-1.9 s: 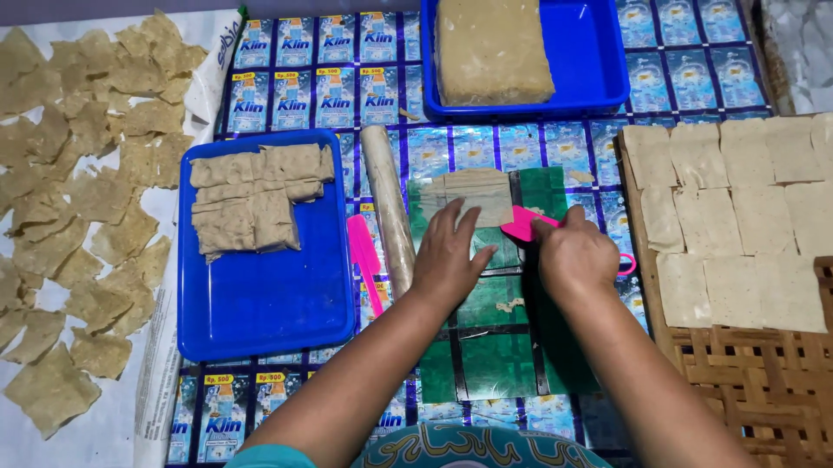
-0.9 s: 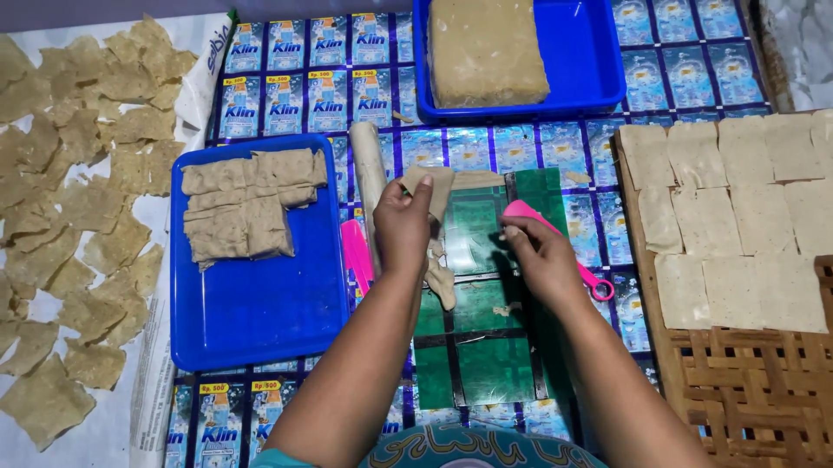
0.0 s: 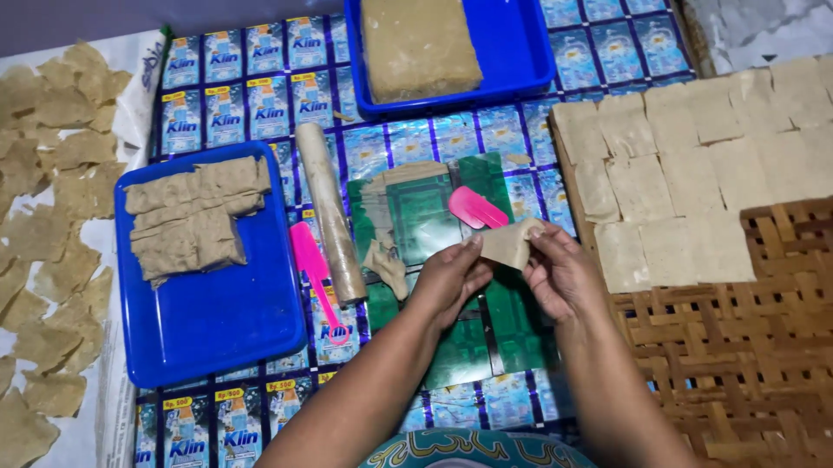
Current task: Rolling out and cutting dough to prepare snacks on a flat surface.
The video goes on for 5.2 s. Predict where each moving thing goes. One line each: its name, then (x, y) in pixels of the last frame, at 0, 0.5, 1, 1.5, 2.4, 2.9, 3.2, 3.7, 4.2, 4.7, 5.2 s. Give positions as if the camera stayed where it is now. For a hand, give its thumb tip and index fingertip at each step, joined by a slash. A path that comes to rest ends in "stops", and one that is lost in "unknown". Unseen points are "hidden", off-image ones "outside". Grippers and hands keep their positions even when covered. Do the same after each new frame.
pink plastic spatula: (487, 213) (487, 213) (487, 213) (487, 213) (495, 212) (468, 245) (437, 264) (428, 252) (452, 210) (374, 202) (432, 178)
thin rectangular dough sheet: (508, 243) (790, 195) (799, 242) (802, 243) (764, 247) (764, 247) (764, 247) hidden hidden hidden hidden
piece of dough trimmings: (385, 264) (385, 264) (385, 264) (385, 264) (385, 264) (385, 264) (395, 255) (386, 243) (382, 204) (382, 217) (395, 187)
left hand: (478, 238)/(482, 245) (492, 277)/(479, 244) (499, 279)/(484, 246) (500, 278)/(485, 245) (495, 271)/(480, 240) (416, 273)/(420, 242) (381, 287)/(374, 256) (384, 290)/(378, 257) (386, 291)/(381, 257) (388, 291)/(380, 256) (420, 241)/(415, 215)
right hand: (534, 235)/(535, 224) (815, 202)/(825, 183) outside outside (519, 251)/(514, 230) (498, 270)/(483, 250) (466, 287)/(450, 274) (443, 263)/(451, 256) (467, 229)/(456, 218) (401, 214)/(390, 199) (452, 196)/(444, 174)

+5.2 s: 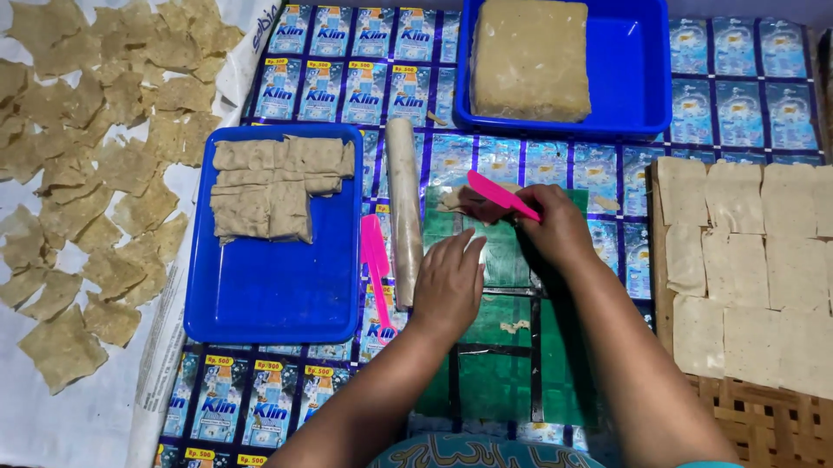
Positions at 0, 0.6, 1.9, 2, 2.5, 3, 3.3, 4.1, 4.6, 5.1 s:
pink plastic spatula: (502, 198) (545, 195) (586, 208) (608, 226) (597, 221) stops
pale pipe rolling pin: (405, 212) (405, 212) (393, 177) (389, 176) (495, 217) (485, 203) (481, 197) (481, 208) (484, 206) (483, 227)
piece of dough trimmings: (469, 203) (507, 197) (487, 202) stops
left hand: (481, 264)/(482, 236) (476, 210)/(481, 183) (433, 215)/(432, 188) (413, 228)/(387, 184) (442, 256)/(454, 210) (459, 169)/(447, 150) (440, 153)/(435, 120) (434, 174)/(435, 138) (438, 177)/(436, 141) (441, 217)/(431, 189)
right hand: (522, 222)/(519, 197) (538, 213)/(541, 191) (580, 237)/(595, 246) (599, 264)/(625, 262) (560, 203)/(573, 171) (529, 169)/(535, 141) (533, 169)/(535, 153) (530, 179)/(526, 136) (522, 185)/(526, 149) (519, 225)/(533, 188)

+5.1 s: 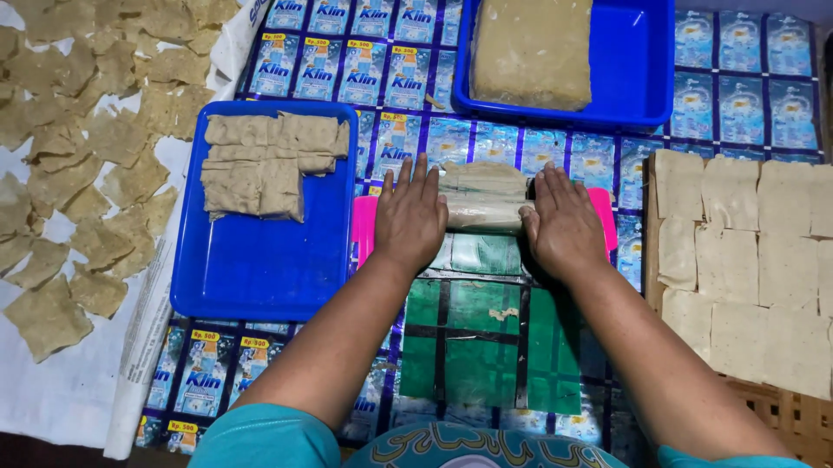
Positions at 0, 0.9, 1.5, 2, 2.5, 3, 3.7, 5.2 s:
pale pipe rolling pin: (484, 212) (476, 185) (480, 251) (464, 289) (469, 324) (540, 301) (582, 269) (482, 182)
left hand: (441, 199)/(433, 170) (432, 135)/(420, 97) (455, 256)/(436, 219) (471, 207)/(430, 163) (460, 202)/(421, 168) (447, 207)/(411, 173) (451, 198)/(421, 162) (443, 135)/(434, 97)
right hand: (522, 211)/(538, 175) (518, 132)/(531, 89) (526, 275)/(520, 230) (492, 330)/(507, 284) (514, 371)/(523, 327) (556, 366)/(588, 332) (582, 339)/(614, 321) (516, 195)/(524, 153)

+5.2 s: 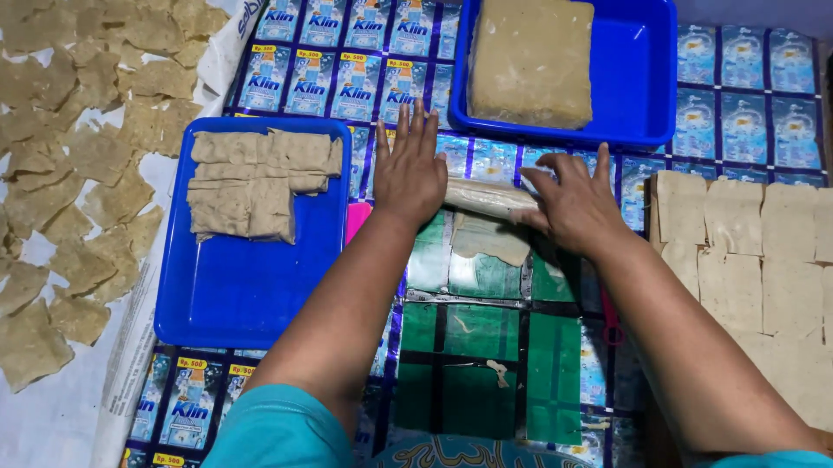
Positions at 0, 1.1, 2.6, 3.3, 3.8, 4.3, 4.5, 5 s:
pink plastic spatula: (609, 309) (609, 309) (609, 309) (612, 251) (538, 328) (527, 296) (525, 279) (526, 245)
pale pipe rolling pin: (483, 200) (478, 235) (485, 241) (440, 187) (417, 190) (414, 181) stops
left hand: (443, 154)/(434, 115) (446, 243)/(435, 207) (440, 263)/(437, 224) (433, 250)/(404, 223) (432, 266)/(429, 233) (433, 256)/(431, 224) stops
right hand: (518, 214)/(526, 171) (511, 247)/(531, 197) (509, 260)/(537, 211) (603, 247)/(628, 243) (546, 302)/(561, 293) (538, 284)/(550, 276) (537, 274)/(550, 269) (534, 252)/(547, 247)

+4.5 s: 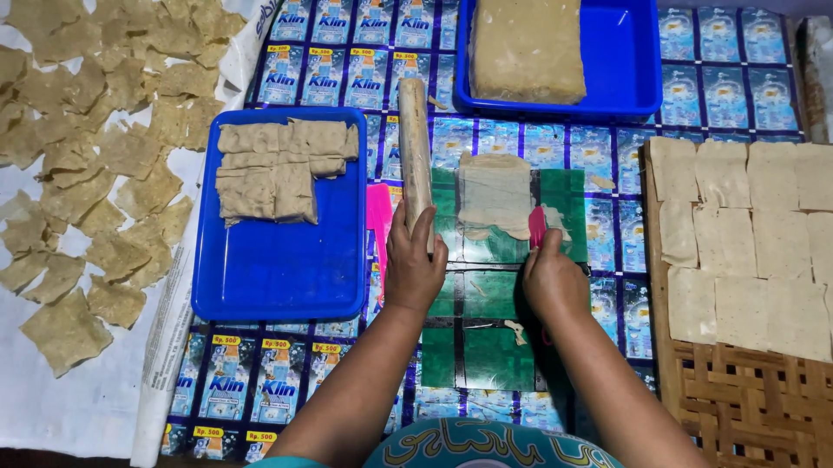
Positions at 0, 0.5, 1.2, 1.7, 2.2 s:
pink plastic spatula: (538, 230) (534, 209) (520, 187) (473, 237) (469, 195)
right hand: (536, 252)/(548, 247) (532, 231)/(544, 227) (520, 207)/(532, 202) (475, 262)/(486, 252) (471, 221)/(485, 207)

